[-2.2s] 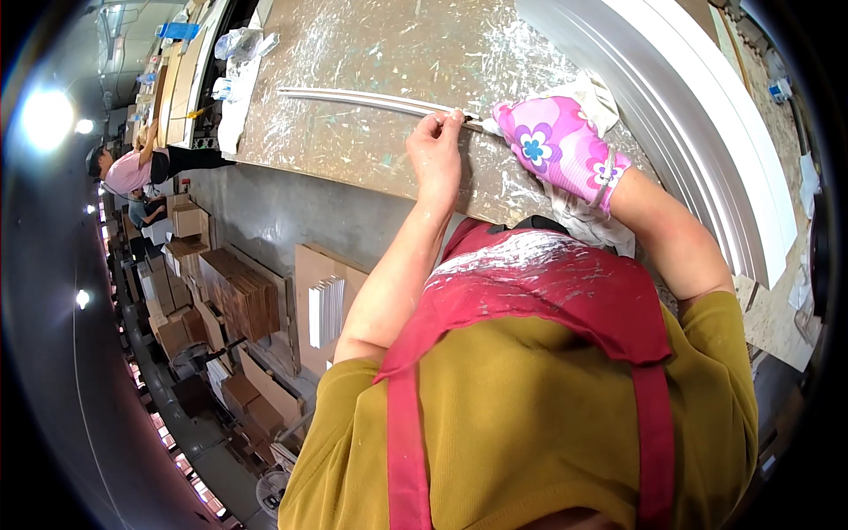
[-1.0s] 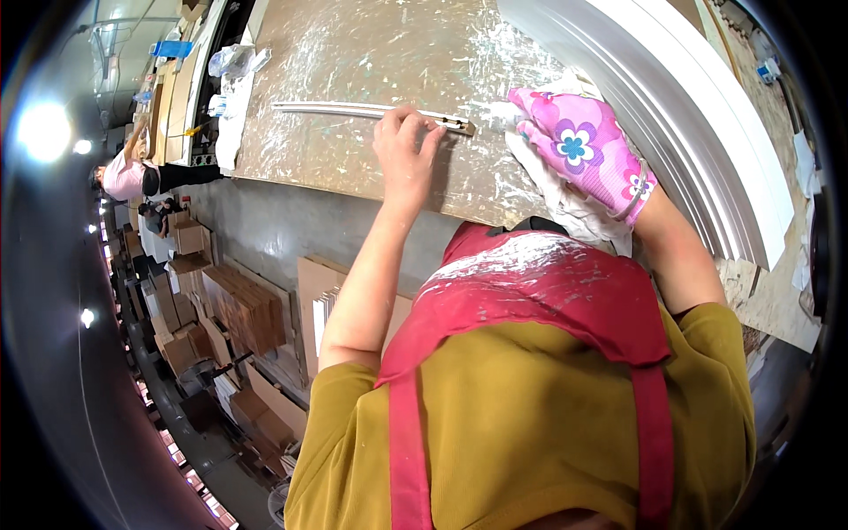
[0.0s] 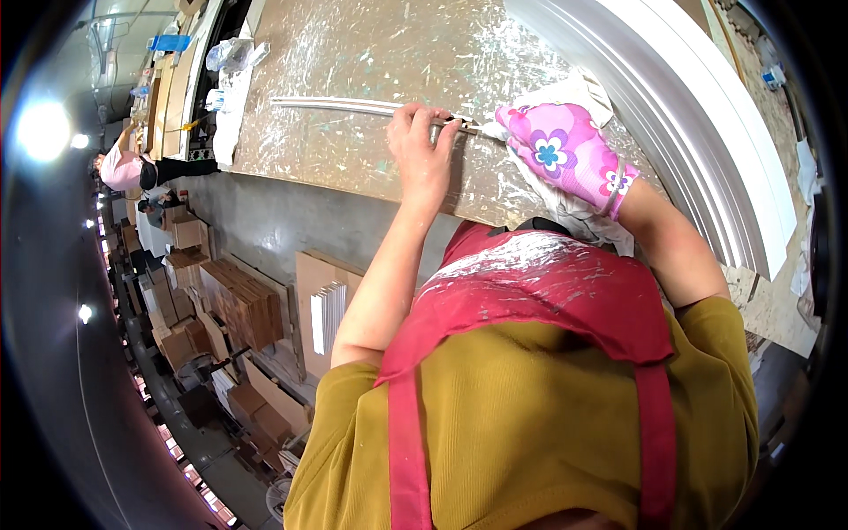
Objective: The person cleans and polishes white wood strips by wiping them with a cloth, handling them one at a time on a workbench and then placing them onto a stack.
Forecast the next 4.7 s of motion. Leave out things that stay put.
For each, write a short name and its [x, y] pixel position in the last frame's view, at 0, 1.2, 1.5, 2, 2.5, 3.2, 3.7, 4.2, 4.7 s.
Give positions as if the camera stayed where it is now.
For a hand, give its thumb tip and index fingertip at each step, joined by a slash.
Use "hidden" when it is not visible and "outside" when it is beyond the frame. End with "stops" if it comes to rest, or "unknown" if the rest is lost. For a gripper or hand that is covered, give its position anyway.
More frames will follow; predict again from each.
short white wood strip: [375, 107] [371, 108] [365, 110] [379, 96] [379, 98] [374, 111] [387, 91] [380, 87] [378, 90]
small white glue bottle: [494, 130] [527, 116] [572, 136] [637, 184] [797, 257] hidden hidden hidden hidden
left hand: [454, 127]/[441, 116] [460, 125]/[426, 92] [377, 119]/[348, 88] [379, 97]/[385, 80] [375, 104]/[383, 86] [370, 130]/[376, 104] [383, 113]/[389, 82] [401, 114]/[403, 71] [420, 111]/[426, 80]
right hand: [518, 136]/[516, 133] [535, 135]/[531, 98] [559, 149]/[556, 106] [623, 205]/[646, 149] unknown

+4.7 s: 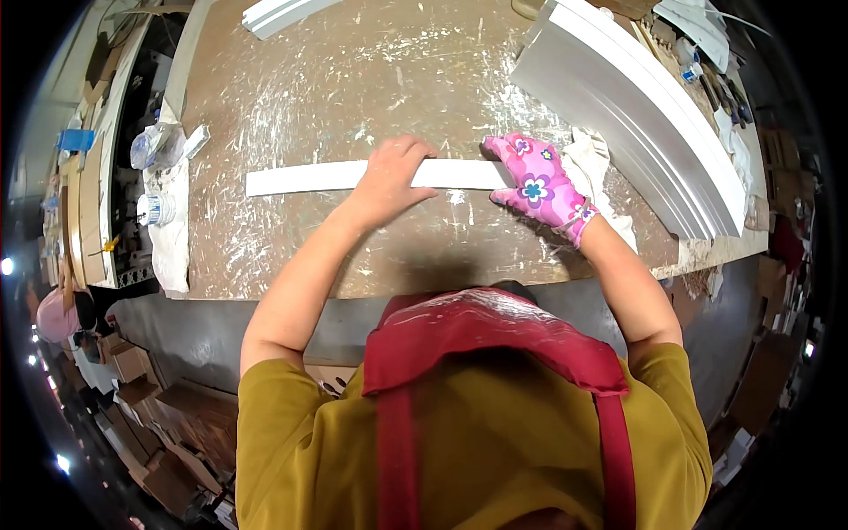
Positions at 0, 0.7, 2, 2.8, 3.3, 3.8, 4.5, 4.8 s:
short white wood strip: [380, 174] [382, 171] [365, 186] [366, 171] stops
white cloth: [591, 179] [591, 179] [602, 216] [613, 202] [605, 203] [601, 210] stops
clear bottle with white cap: outside outside outside outside outside [299, 197] [331, 182] [344, 180]
left hand: [430, 190]/[433, 155] [393, 199]/[389, 136] [329, 211]/[320, 157] outside outside [294, 224]/[294, 179] [344, 197]/[357, 156] [354, 198]/[371, 157]
right hand: [499, 192]/[491, 144] [526, 184]/[531, 127] [602, 205]/[610, 180] stops

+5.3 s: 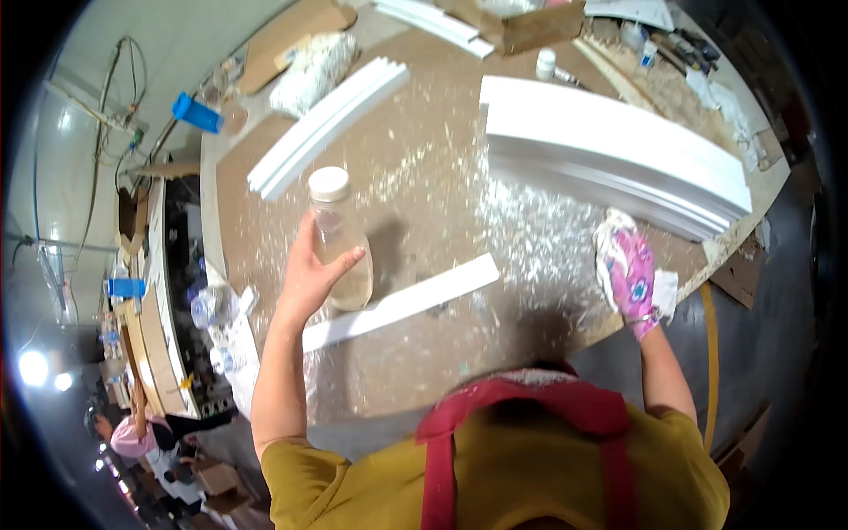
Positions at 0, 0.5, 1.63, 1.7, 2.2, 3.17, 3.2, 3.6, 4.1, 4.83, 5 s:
short white wood strip: [386, 310] [386, 310] [396, 293] [389, 293] [394, 287] [392, 286] [397, 279] [405, 287] [404, 286] [407, 337] [400, 343]
clear bottle with white cap: [341, 241] [449, 39] [445, 40] [445, 40] [445, 40] hidden hidden hidden hidden hidden hidden
black utility knife: hidden hidden hidden hidden [675, 158] hidden hidden hidden [740, 227] [538, 297] [538, 295]
left hand: [365, 255]/[335, 206] [467, 34]/[433, 14] [375, 318]/[371, 289] [363, 328]/[357, 297] [367, 305]/[369, 278] [362, 308]/[367, 277] [364, 298]/[372, 266] [375, 304]/[381, 277] [375, 305]/[380, 274] [404, 352]/[398, 324] [398, 359]/[393, 329]
right hand: [613, 262]/[618, 234] [605, 270]/[608, 245] [654, 289]/[658, 248] [738, 229]/[745, 198] [715, 145]/[714, 142] [672, 158]/[673, 151] [677, 161]/[678, 153] [697, 157]/[698, 148] [745, 218]/[745, 207] [548, 314]/[548, 303] [546, 312]/[549, 306]

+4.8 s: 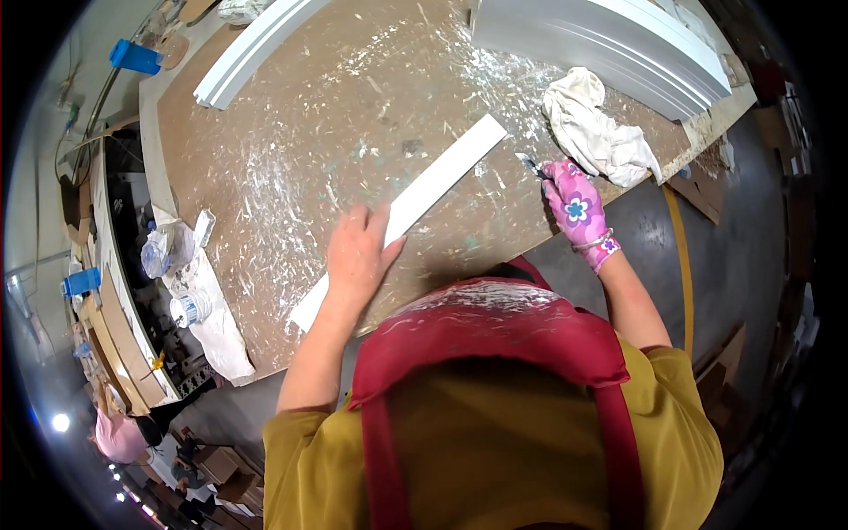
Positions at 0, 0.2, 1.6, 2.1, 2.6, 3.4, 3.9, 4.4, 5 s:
black utility knife: [535, 168] [534, 166] [492, 160] [481, 166] stops
right hand: [550, 183]/[548, 171] [548, 180]/[550, 174] [499, 182]/[484, 151] [496, 183]/[483, 151] [490, 186]/[477, 154] [499, 183]/[482, 151] stops

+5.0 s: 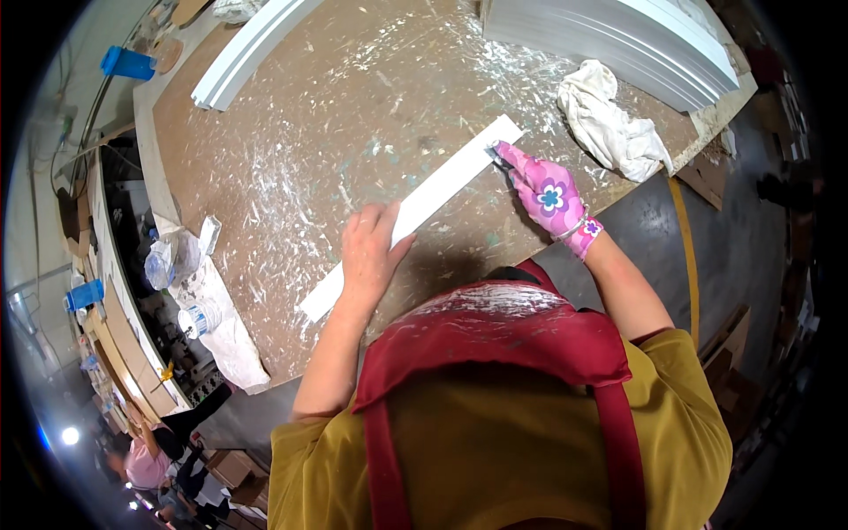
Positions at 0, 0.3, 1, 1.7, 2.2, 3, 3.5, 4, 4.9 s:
short white wood strip: [411, 213] [411, 213] hidden hidden [416, 215] [423, 226] stops
black utility knife: [500, 160] [501, 164] [488, 165] [488, 170] [492, 162] [498, 176] [502, 165] [495, 178] [491, 186]
right hand: [512, 176]/[495, 142] [521, 183]/[502, 148] [515, 179]/[487, 149] [517, 176]/[483, 156] [511, 194]/[486, 158] [511, 190]/[498, 161] [512, 179]/[498, 151] [504, 191]/[488, 159] [509, 200]/[494, 171]

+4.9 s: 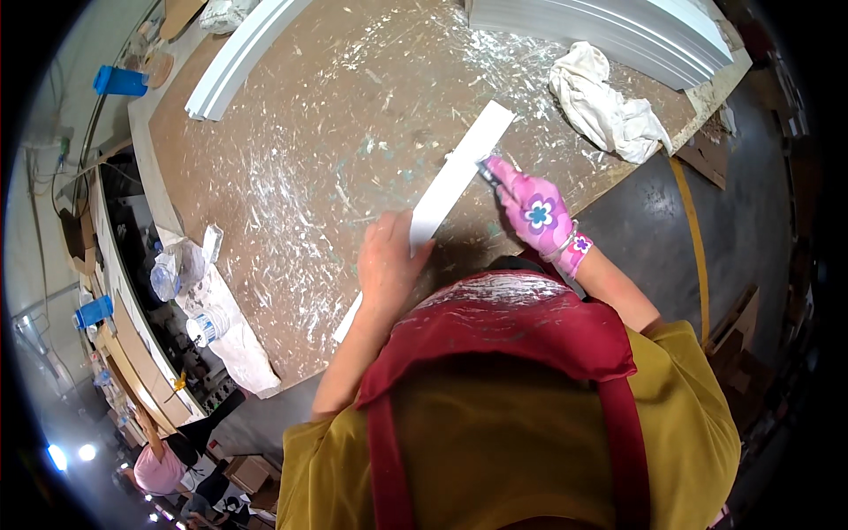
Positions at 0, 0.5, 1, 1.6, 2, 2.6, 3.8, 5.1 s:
short white wood strip: [425, 219] [427, 217] [423, 217] [413, 215] [410, 214] [407, 212] [404, 208] [540, 203]
black utility knife: [489, 175] [496, 156] [486, 164] [495, 147] [499, 154] [499, 153] [477, 165] [616, 199]
left hand: [424, 245]/[413, 213] [425, 244]/[412, 212] [421, 244]/[408, 210] [413, 242]/[398, 205] [410, 239]/[396, 203] [406, 237]/[391, 201] [400, 237]/[386, 199] [523, 228]/[549, 180]
right hand: [508, 188]/[490, 160] [511, 170]/[496, 141] [503, 175]/[482, 149] [509, 165]/[495, 135] [512, 171]/[494, 144] [515, 171]/[500, 138] [498, 170]/[476, 145] [625, 211]/[621, 186]

